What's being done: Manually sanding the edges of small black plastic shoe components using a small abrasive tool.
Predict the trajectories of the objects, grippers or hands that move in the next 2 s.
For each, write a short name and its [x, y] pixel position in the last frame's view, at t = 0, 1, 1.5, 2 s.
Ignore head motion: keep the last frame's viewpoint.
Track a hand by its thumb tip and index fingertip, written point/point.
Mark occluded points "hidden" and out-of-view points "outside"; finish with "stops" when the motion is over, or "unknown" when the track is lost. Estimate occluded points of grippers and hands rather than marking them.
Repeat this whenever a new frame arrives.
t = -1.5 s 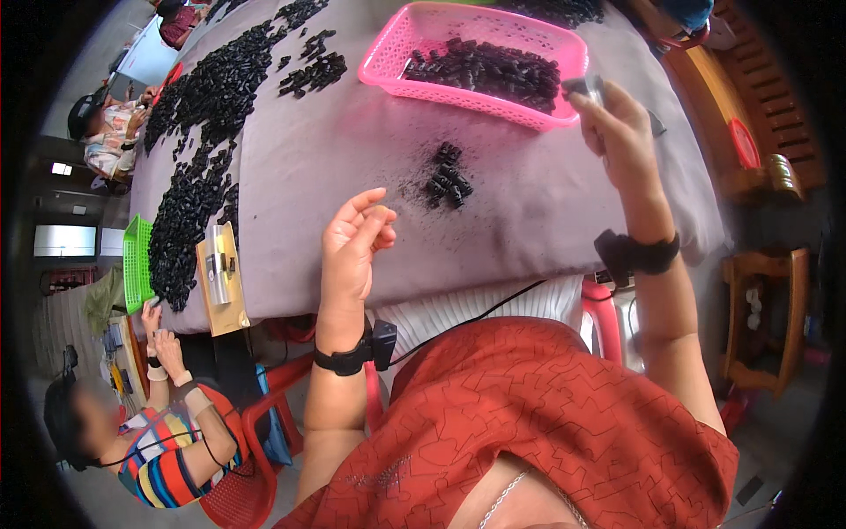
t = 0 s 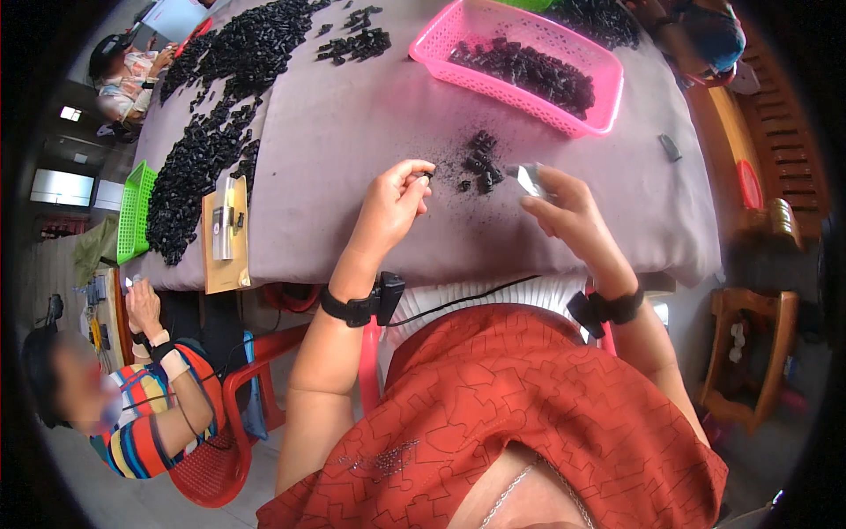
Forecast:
small silver metal blade tool: [529, 181] [594, 178] [676, 171] [481, 121]
small black plastic shoe component: [428, 176] [408, 192] [374, 131] [441, 141]
left hand: [426, 181]/[430, 175] [411, 199]/[412, 184] [369, 138]/[375, 120] [428, 134]/[439, 127]
right hand: [523, 198]/[519, 187] [580, 186]/[574, 156] [670, 175]/[678, 158] [487, 131]/[468, 110]

